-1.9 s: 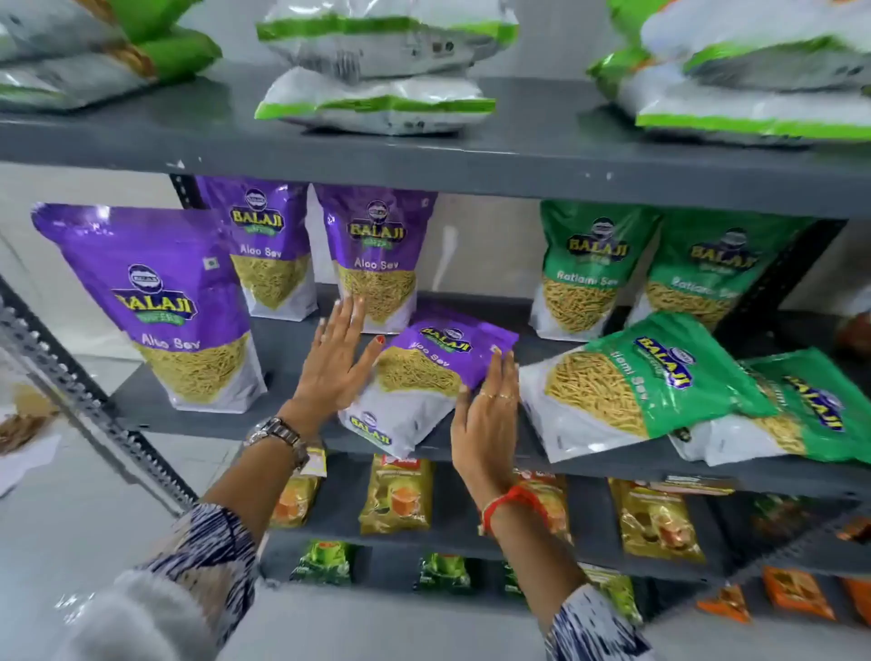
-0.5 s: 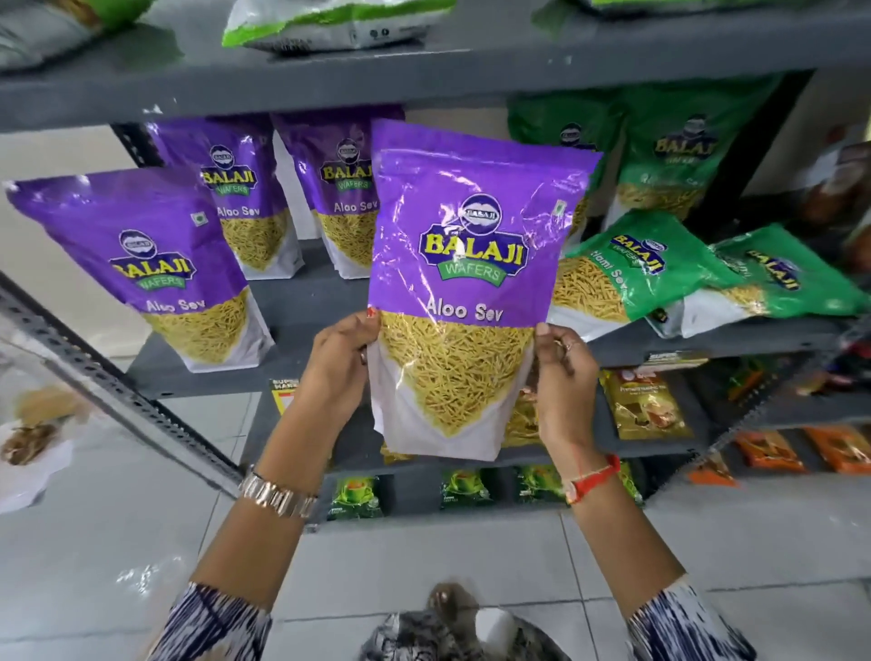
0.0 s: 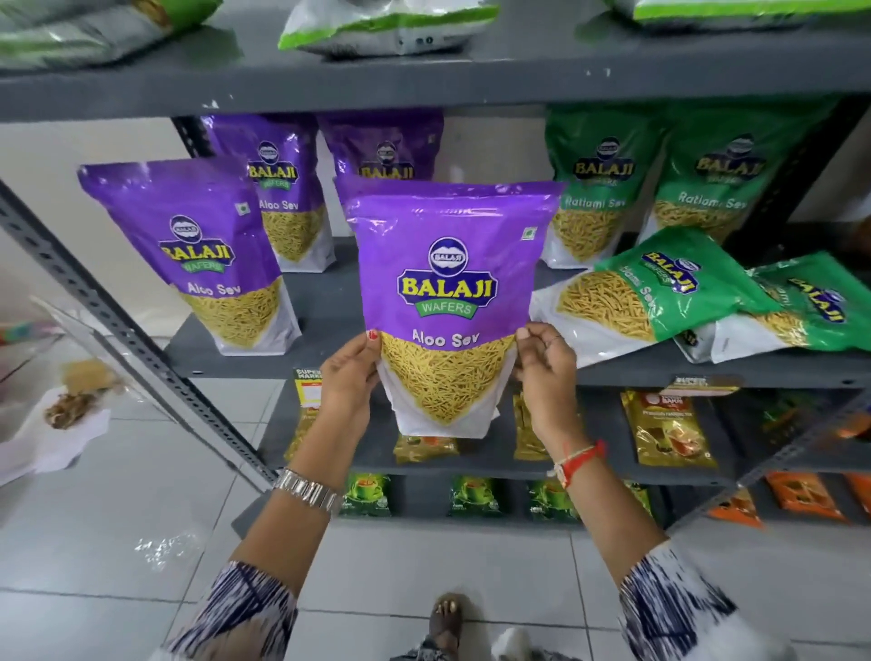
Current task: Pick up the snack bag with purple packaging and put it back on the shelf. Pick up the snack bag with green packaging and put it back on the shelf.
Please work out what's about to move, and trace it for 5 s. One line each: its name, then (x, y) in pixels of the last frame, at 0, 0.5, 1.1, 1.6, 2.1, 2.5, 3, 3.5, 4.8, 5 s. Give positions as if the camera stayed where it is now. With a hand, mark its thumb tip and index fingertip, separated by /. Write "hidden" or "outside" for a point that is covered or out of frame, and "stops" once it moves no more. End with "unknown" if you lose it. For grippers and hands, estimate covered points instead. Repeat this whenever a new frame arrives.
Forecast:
purple Balaji Aloo Sev bag: (445, 311) (350, 260) (337, 251) (536, 271) stops
green Balaji Ratlami Sev bag: (642, 296) (642, 296) (642, 296) (642, 296) (629, 300) (648, 297) (722, 274) (651, 274) (631, 243) (631, 243)
green Balaji Ratlami Sev bag: (789, 311) (789, 311) (789, 311) (789, 311) (789, 311) (789, 311) (789, 311) (789, 311) (807, 305) (784, 309)
left hand: (376, 339)/(387, 334) (310, 295)/(318, 287) (306, 296)/(292, 283) (478, 261)/(476, 250) (600, 270)/(592, 274) (594, 280)/(593, 281) (618, 289)/(625, 300) (565, 295)/(570, 297) (747, 256)/(737, 257) (735, 264)/(721, 267)
right hand: (521, 334)/(514, 332) (418, 271)/(413, 275) (410, 280)/(408, 277) (603, 303)/(609, 293) (643, 335)/(650, 336) (685, 339)/(694, 346) (793, 312)/(792, 317) (723, 298)/(721, 300) (809, 343)/(800, 346) (797, 356)/(777, 356)

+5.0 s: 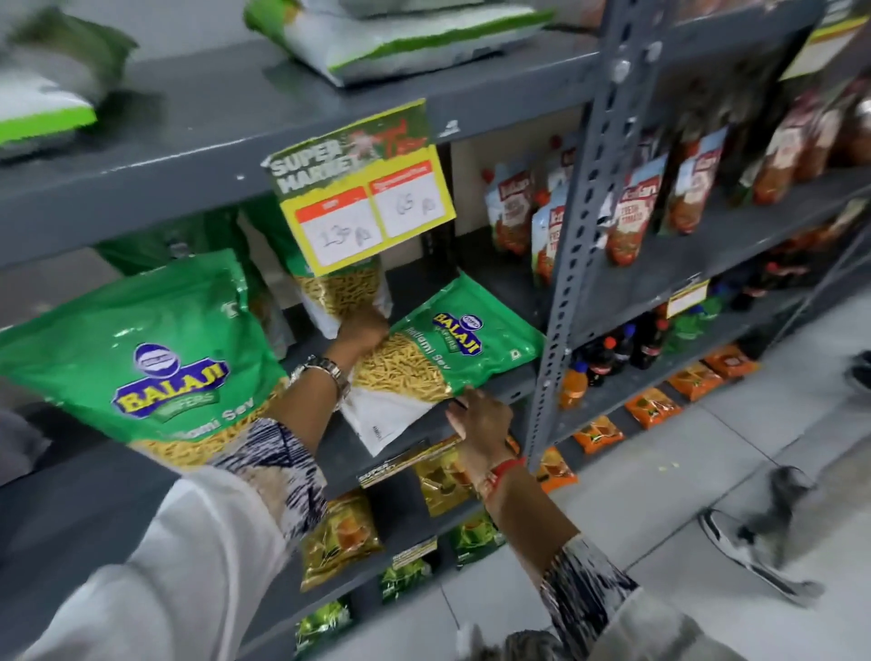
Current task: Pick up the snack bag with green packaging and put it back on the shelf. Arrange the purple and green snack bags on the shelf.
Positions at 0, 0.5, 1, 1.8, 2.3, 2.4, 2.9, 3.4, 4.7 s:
green Balaji Ratlami Sev bag: (170, 382) (170, 382) (170, 382) (170, 382) (170, 382) (170, 382) (170, 382) (170, 382) (196, 393)
green Balaji Ratlami Sev bag: (433, 357) (439, 365) (394, 401) (410, 372) (392, 315) (392, 315) (404, 316) (413, 317) (413, 317)
left hand: (385, 321)/(383, 323) (394, 335)/(390, 350) (301, 442)/(316, 435) (320, 428)/(330, 428) (317, 352)/(327, 348) (318, 353)/(327, 349) (348, 368)/(357, 354) (337, 409)/(341, 392) (178, 448)/(189, 428)
right hand: (459, 400)/(453, 400) (486, 389)/(470, 395) (465, 407)/(457, 410) (480, 362)/(472, 362) (449, 296)/(443, 293) (447, 297)/(439, 295) (454, 316)/(445, 309) (464, 342)/(472, 330) (282, 420)/(325, 385)

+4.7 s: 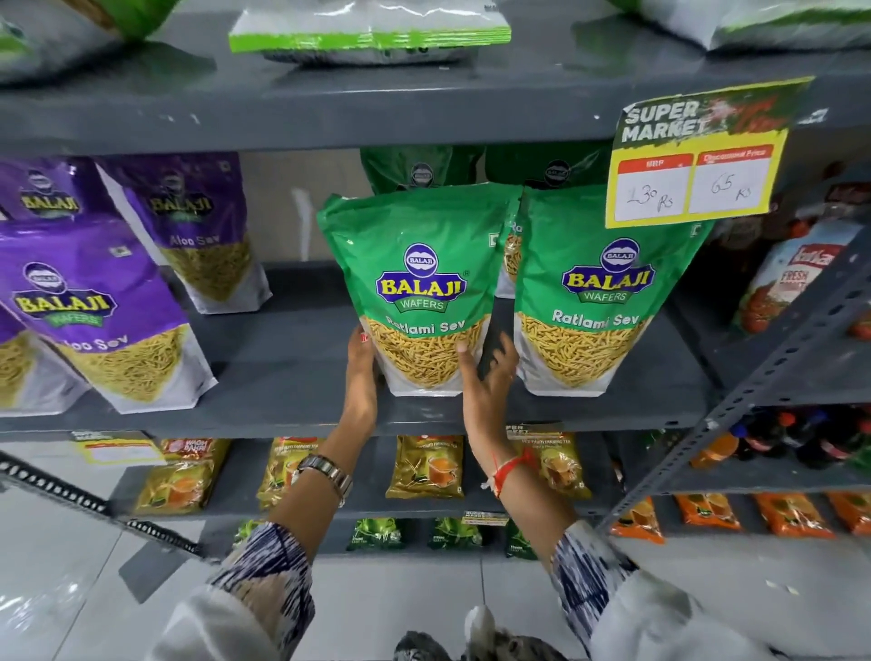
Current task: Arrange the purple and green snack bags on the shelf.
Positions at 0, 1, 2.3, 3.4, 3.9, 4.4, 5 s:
purple Balaji Aloo Sev bag: (93, 320) (70, 320) (128, 321) stops
purple Balaji Aloo Sev bag: (20, 357) (20, 357) (19, 319) (5, 318) (18, 346) stops
left hand: (368, 336)/(375, 325) (77, 358)/(95, 345) outside outside (67, 399)/(64, 385) (314, 350)/(324, 333) (384, 331)/(384, 317)
right hand: (458, 347)/(495, 334) (174, 348)/(202, 334) outside/(52, 349) outside/(46, 352) (190, 406)/(200, 392) (447, 361)/(467, 356) (465, 329)/(483, 323)

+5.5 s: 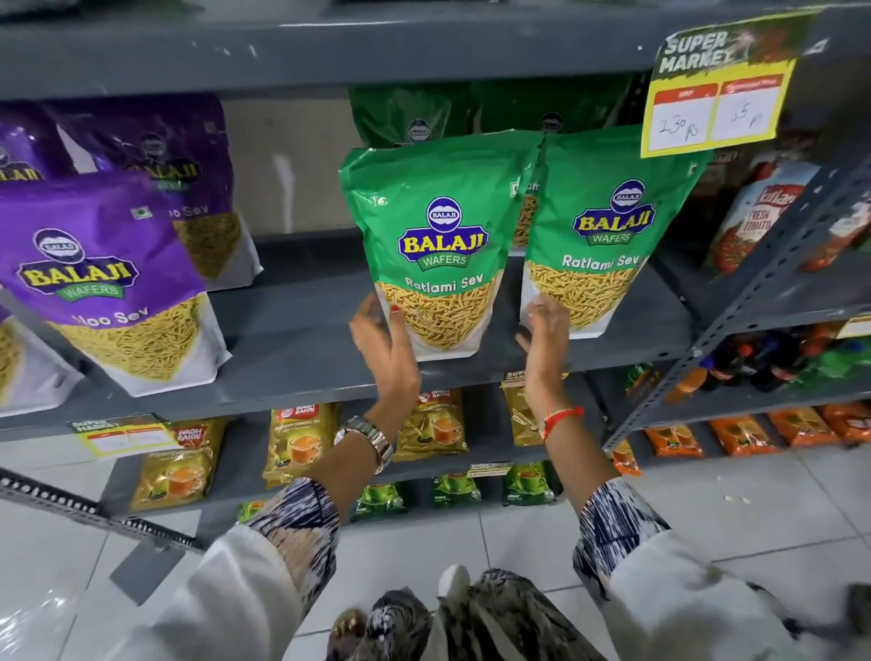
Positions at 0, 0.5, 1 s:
green Balaji Ratlami Sev bag: (606, 238) (588, 241) (588, 249)
left hand: (395, 306)/(379, 298) (534, 287)/(510, 277) (539, 288)/(519, 280)
right hand: (529, 304)/(532, 299) (623, 273)/(633, 272) (630, 272)/(622, 273)

